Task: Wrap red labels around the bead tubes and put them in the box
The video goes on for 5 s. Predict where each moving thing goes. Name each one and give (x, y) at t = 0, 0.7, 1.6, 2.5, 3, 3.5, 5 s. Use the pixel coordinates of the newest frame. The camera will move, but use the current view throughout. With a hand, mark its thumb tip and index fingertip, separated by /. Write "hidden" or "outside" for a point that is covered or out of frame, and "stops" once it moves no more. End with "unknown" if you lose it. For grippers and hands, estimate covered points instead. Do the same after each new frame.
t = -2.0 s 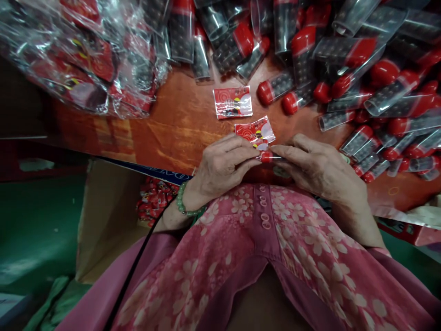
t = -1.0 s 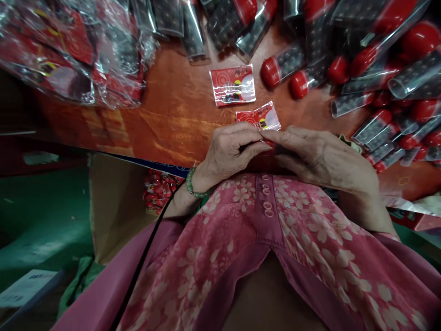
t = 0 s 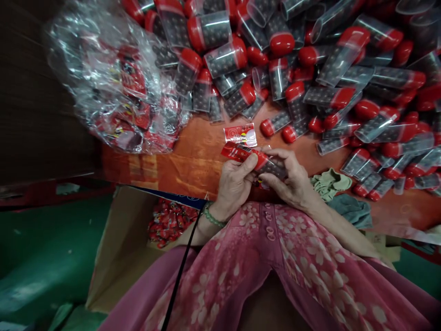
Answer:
red-capped bead tube: (269, 165) (268, 160) (270, 159) (262, 153) (258, 152) (257, 155) hidden
red printed label sleeve: (240, 154) (242, 144) (245, 139) (234, 135) (238, 140) (242, 145) hidden
left hand: (259, 155)/(261, 153) (260, 149)/(264, 150) (257, 152)/(261, 151) (256, 143)/(267, 141) unknown
right hand: (260, 178)/(263, 154) (258, 173)/(262, 146) (261, 169)/(268, 135) (264, 162)/(266, 158) (260, 162)/(262, 157) (259, 165)/(264, 154) (272, 183)/(265, 178)

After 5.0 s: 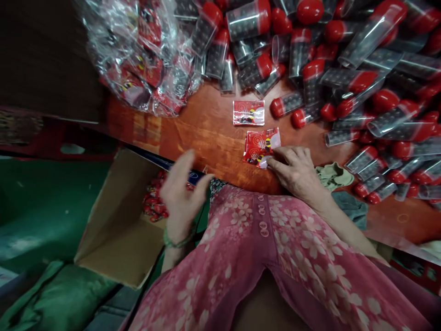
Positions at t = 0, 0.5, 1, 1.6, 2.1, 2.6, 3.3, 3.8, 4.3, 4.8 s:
red-capped bead tube: hidden hidden hidden (295, 140) (279, 155) (277, 155) (274, 133) (278, 132) (265, 135) (266, 130)
red printed label sleeve: (258, 158) (264, 156) (265, 149) (260, 149) (255, 153) (258, 156) (254, 122) (258, 116) (246, 117) (250, 108)
left hand: (209, 180)/(198, 156) (256, 160)/(268, 156) (260, 156)/(265, 151) (265, 154)/(263, 152) (267, 155)/(263, 155) (271, 158)/(268, 154) (267, 133)/(269, 141) (272, 127)/(272, 132) (254, 110)/(270, 119) (265, 107)/(275, 116)
right hand: (272, 167)/(266, 161) (286, 153)/(277, 150) (301, 123)/(294, 107) (301, 147)/(285, 137) (281, 162)/(269, 152) (278, 156)/(266, 154) (274, 128)/(266, 129) (271, 144)/(273, 116) (260, 149)/(264, 127) (265, 142)/(271, 133)

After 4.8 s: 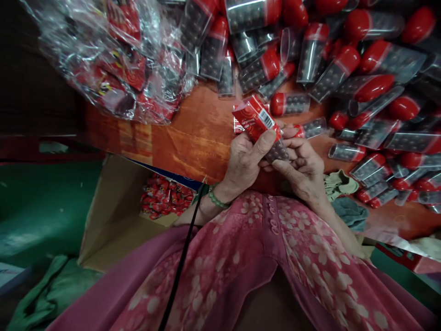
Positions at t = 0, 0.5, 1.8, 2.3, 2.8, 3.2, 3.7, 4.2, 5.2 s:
red-capped bead tube: (274, 147) (282, 146) (290, 157) (233, 165) hidden hidden hidden hidden hidden
red printed label sleeve: (255, 119) (262, 125) (282, 149) (236, 165) hidden hidden hidden hidden hidden
red-capped bead tube: (309, 130) (309, 130) (309, 130) (309, 130) (304, 134) (306, 140) (324, 152) (326, 160) (290, 181)
red printed label sleeve: hidden hidden hidden (269, 152) (269, 152) (274, 153) (273, 155) (271, 156) (271, 168)
left hand: (277, 128)/(284, 128) (293, 135)/(290, 139) (300, 160)/(304, 160) (232, 176)/(245, 169) (158, 200)/(125, 188) (274, 167)/(280, 143) (269, 161)/(273, 156) (272, 158)/(267, 161) (278, 178)/(271, 180)
right hand: (273, 161)/(279, 147) (278, 162)/(280, 147) (285, 174)/(294, 154) (264, 199)/(269, 182) (305, 148)/(297, 127) (301, 143)/(298, 132) (312, 158)/(308, 145) (313, 165)/(309, 154) (289, 186)/(275, 173)

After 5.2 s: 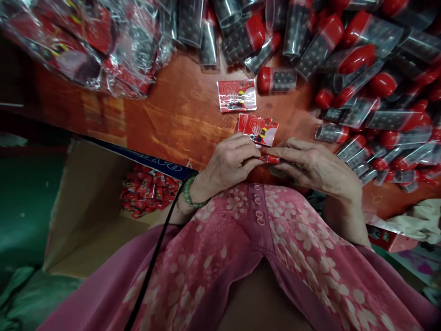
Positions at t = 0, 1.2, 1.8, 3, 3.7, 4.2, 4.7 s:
red-capped bead tube: (277, 158) (273, 153) (278, 156) (275, 111) (269, 92) (265, 86) (266, 91)
red printed label sleeve: (258, 147) (258, 154) (258, 157) (243, 83) (248, 64) (238, 72) (237, 83)
left hand: (265, 158)/(259, 161) (270, 159)/(271, 154) (273, 167)/(267, 159) (256, 100)/(272, 104) (249, 77)/(270, 93) (249, 79)/(260, 83) (261, 90)/(262, 94)
right hand: (276, 166)/(262, 154) (269, 167)/(269, 153) (289, 163)/(283, 155) (271, 126)/(273, 126) (266, 117)/(268, 123) (261, 117)/(265, 119) (263, 122)/(266, 121)

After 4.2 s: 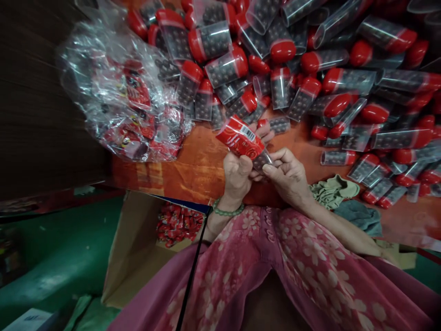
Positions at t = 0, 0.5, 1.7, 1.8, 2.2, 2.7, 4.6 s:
left hand: (249, 151)/(260, 137) (259, 156)/(263, 146) (246, 153)/(258, 146) (249, 152)/(254, 149) (254, 151)/(260, 144) (263, 151)/(272, 149) (165, 227)/(153, 218)
right hand: (264, 168)/(268, 163) (266, 171)/(270, 165) (264, 161)/(260, 171) (268, 163)/(257, 171) (258, 169)/(262, 175) (261, 166)/(260, 177) (267, 180)/(263, 165)

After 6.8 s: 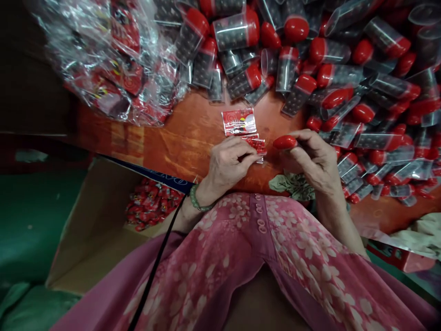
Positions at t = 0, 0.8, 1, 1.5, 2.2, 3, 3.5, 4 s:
red-capped bead tube: (289, 143) (269, 166) (267, 165) (278, 155) (278, 155) (279, 160) (276, 161) (262, 166)
red printed label sleeve: (256, 152) (255, 158) (256, 160) (252, 151) (252, 139) (258, 135) (261, 138) (245, 152)
left hand: (261, 154)/(255, 158) (264, 168)/(258, 169) (262, 168)/(260, 166) (264, 158)/(259, 138) (265, 144)/(263, 151) (272, 149)/(269, 152) (278, 154)/(274, 156) (266, 160)/(275, 156)
right hand: (291, 149)/(283, 140) (268, 170)/(264, 164) (267, 169)/(262, 166) (269, 164)/(263, 152) (270, 153)/(269, 141) (270, 161)/(276, 145) (276, 169)/(279, 158) (265, 174)/(277, 162)

